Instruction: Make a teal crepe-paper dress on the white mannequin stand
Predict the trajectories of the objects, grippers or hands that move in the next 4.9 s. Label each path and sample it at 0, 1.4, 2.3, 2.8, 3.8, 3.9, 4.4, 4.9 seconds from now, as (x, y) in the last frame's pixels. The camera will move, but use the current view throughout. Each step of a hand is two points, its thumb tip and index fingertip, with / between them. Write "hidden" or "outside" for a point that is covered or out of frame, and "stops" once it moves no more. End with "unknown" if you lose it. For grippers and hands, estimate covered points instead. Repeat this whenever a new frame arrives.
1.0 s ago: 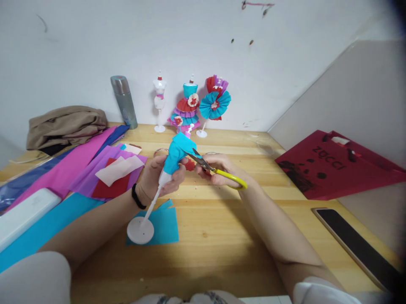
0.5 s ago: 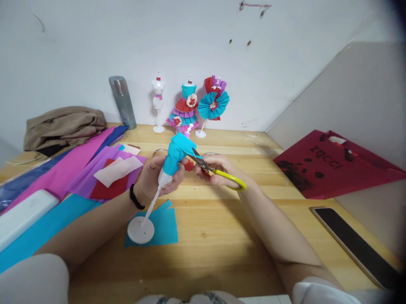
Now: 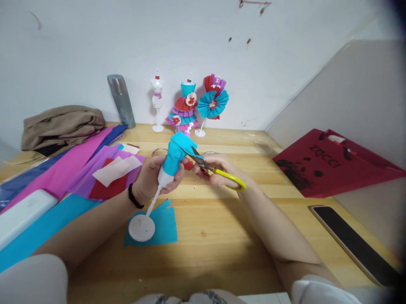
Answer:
white mannequin stand with teal paper bodice: (169, 167) (168, 167) (160, 167) (162, 171) (164, 174) stops
left hand: (168, 155)/(185, 164) (168, 154)/(180, 166) (164, 151)/(172, 162) (165, 160)/(176, 167) (167, 162)/(179, 170) stops
right hand: (210, 184)/(196, 175) (208, 190)/(199, 179) (209, 187)/(198, 176) (211, 196)/(199, 180) (209, 197)/(199, 180) (208, 197)/(199, 180) (204, 194)/(200, 179) (208, 192)/(198, 177)

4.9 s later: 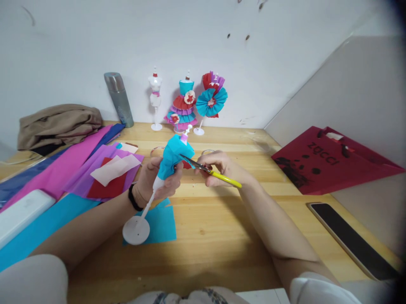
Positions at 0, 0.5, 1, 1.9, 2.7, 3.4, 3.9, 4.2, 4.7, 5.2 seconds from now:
white mannequin stand with teal paper bodice: (163, 172) (164, 172) (167, 172) (168, 171) (168, 170) (168, 169) (169, 169) stops
left hand: (165, 160)/(178, 168) (165, 158)/(178, 167) (168, 158)/(181, 168) (167, 157)/(184, 168) (165, 156)/(183, 168) (165, 156)/(183, 167) (167, 155)/(182, 171) (169, 154)/(180, 173) (172, 156)/(179, 177) (173, 156)/(179, 173)
right hand: (206, 190)/(197, 176) (207, 190)/(196, 177) (208, 187)/(196, 176) (208, 186)/(199, 176) (203, 188)/(198, 175) (211, 185)/(198, 175) stops

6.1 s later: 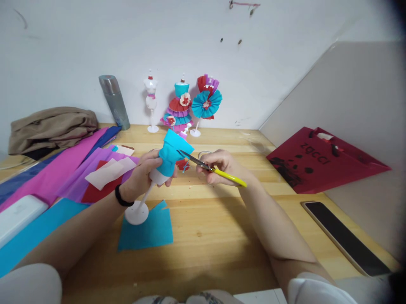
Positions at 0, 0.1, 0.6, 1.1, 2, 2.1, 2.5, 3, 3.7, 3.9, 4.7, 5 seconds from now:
yellow-handled scissors: (213, 170) (213, 169) (212, 169) (212, 170) (213, 168) (213, 168) (213, 168) (215, 169) (213, 169) (213, 168) (209, 186) (210, 181)
left hand: (165, 159)/(172, 174) (165, 159)/(172, 173) (165, 160)/(172, 172) (165, 158)/(173, 172) (166, 159)/(172, 171) (167, 160)/(172, 172) (170, 160)/(170, 175) (170, 160)/(169, 172) (168, 160)/(166, 171) (168, 160)/(166, 171) (158, 152)/(170, 163) (155, 149)/(169, 155)
right hand: (205, 186)/(199, 176) (205, 186)/(199, 176) (204, 185)/(199, 175) (209, 185)/(197, 175) (208, 182)/(198, 174) (207, 182)/(197, 174) (208, 183)/(197, 175) (207, 183)/(198, 174) (206, 183)/(198, 174) (205, 183)/(199, 175) (209, 209)/(198, 194) (202, 199)/(201, 189)

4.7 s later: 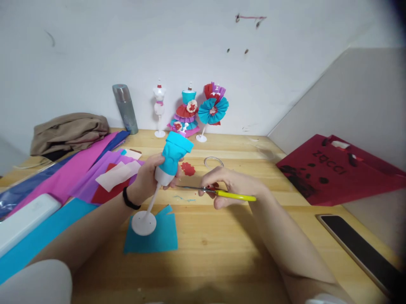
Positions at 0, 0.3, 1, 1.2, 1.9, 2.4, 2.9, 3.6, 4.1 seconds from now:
white mannequin stand with teal paper bodice: (167, 167) (165, 166) (170, 163) (174, 161) (179, 166) (179, 166) (178, 169) (177, 168) hidden
yellow-handled scissors: (216, 192) (216, 187) (217, 185) (217, 181) (230, 171) (230, 173) (231, 176) stops
left hand: (166, 157)/(177, 168) (163, 154)/(176, 160) (170, 156)/(178, 163) (176, 163)/(179, 163) (184, 169)/(189, 172) (185, 170)/(176, 178) (188, 173)/(182, 179) (186, 171)/(181, 176) unknown
right hand: (216, 215)/(205, 199) (209, 205)/(208, 194) (210, 202)/(204, 190) (208, 195)/(201, 184) (225, 186)/(212, 176) (223, 187)/(217, 180) (224, 191)/(211, 180) (225, 191)/(215, 181) (225, 191)/(216, 181)

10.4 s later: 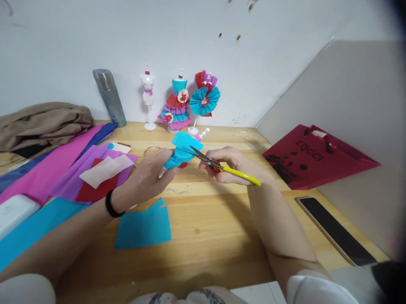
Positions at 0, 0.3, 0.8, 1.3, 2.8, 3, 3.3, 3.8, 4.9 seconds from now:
yellow-handled scissors: (222, 167) (223, 167) (223, 167) (222, 167) (223, 172) (224, 170) (225, 163) (221, 172) (235, 165)
right hand: (217, 182)/(205, 174) (217, 182)/(203, 172) (216, 182)/(203, 172) (214, 182)/(205, 172) (217, 191)/(206, 176) (220, 188)/(206, 174) (220, 177)/(208, 171) (215, 188)/(204, 176) (236, 181)/(213, 172)

